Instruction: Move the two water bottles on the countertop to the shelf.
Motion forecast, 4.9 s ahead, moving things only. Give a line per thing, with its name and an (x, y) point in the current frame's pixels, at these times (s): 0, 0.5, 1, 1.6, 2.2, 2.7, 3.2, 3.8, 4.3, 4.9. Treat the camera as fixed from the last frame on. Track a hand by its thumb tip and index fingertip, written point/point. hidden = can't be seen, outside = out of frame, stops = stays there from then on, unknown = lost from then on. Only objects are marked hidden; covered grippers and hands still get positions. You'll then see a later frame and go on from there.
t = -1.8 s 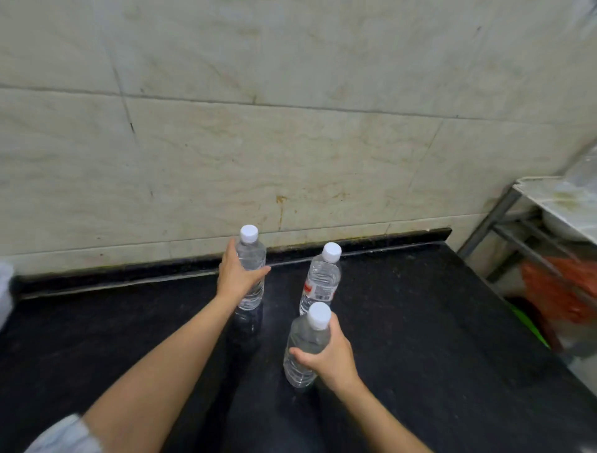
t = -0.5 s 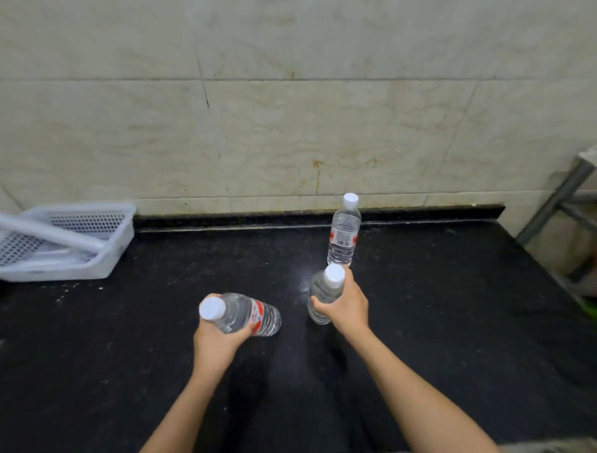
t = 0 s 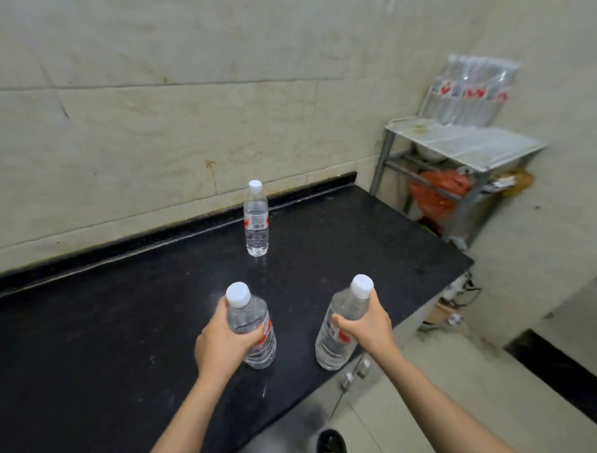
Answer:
clear water bottle with white cap and red label: (252, 327) (407, 313) (558, 312) (570, 199) (523, 99) (496, 97) (540, 87) (543, 90) (517, 98) (494, 95)
clear water bottle with white cap and red label: (343, 324) (517, 356) outside outside outside (504, 89) (490, 96) (498, 96) stops
left hand: (266, 325)/(240, 298) (429, 320)/(402, 281) (577, 318)/(552, 287) (583, 200)/(568, 178) (519, 93)/(489, 96) (462, 104)/(462, 96) (505, 94)/(503, 80) (516, 92)/(506, 75) (493, 130)/(476, 124) (489, 136)/(472, 136)
right hand: (332, 316)/(351, 288) (507, 343)/(537, 320) outside outside outside (500, 80)/(507, 65) (486, 86)/(496, 71) (521, 68)/(533, 73) (503, 67)/(504, 68) (482, 68)/(487, 67)

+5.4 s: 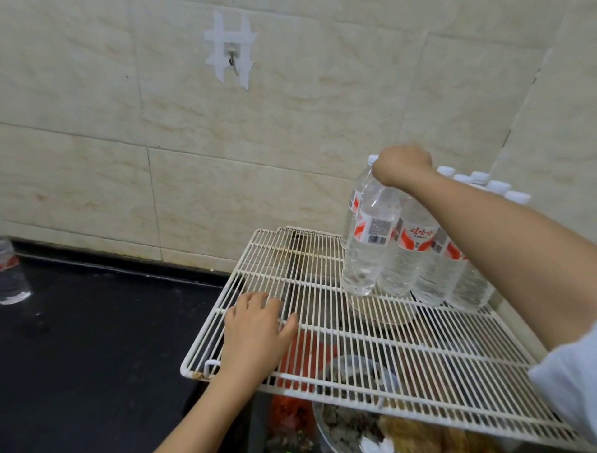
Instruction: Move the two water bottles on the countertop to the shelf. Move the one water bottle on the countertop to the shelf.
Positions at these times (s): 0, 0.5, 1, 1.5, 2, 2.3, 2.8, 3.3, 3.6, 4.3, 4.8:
clear water bottle with white cap and red label: (9, 269) (9, 269) (9, 269) (9, 269) (9, 269) (9, 269) (9, 269) (9, 269) (9, 269) (9, 269) outside
left hand: (294, 307)/(284, 294) (292, 307)/(282, 297) (288, 304)/(282, 297) (286, 305)/(281, 300) (115, 322)/(112, 307) outside unknown
right hand: (388, 163)/(389, 167) (380, 194)/(373, 187) (379, 180)/(394, 180) (370, 189)/(392, 186) (208, 291)/(220, 275) outside outside outside outside outside/(10, 284) outside/(5, 253)

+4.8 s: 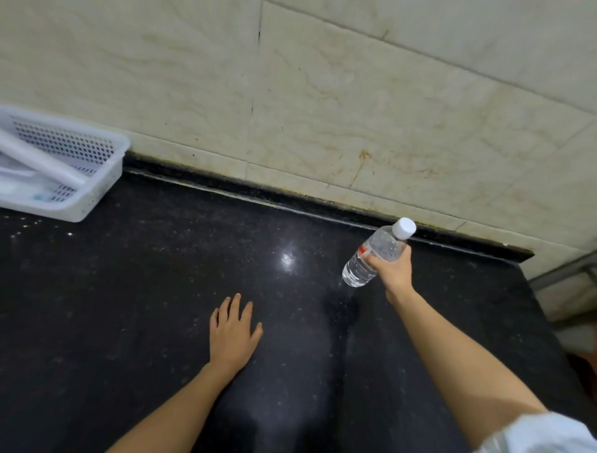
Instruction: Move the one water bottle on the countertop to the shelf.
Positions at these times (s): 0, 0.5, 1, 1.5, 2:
clear water bottle with white cap and red label: (377, 254) (551, 395) outside outside outside
left hand: (259, 330)/(246, 326) (368, 347)/(357, 319) outside outside outside
right hand: (363, 256)/(386, 242) (523, 393)/(549, 382) outside outside outside

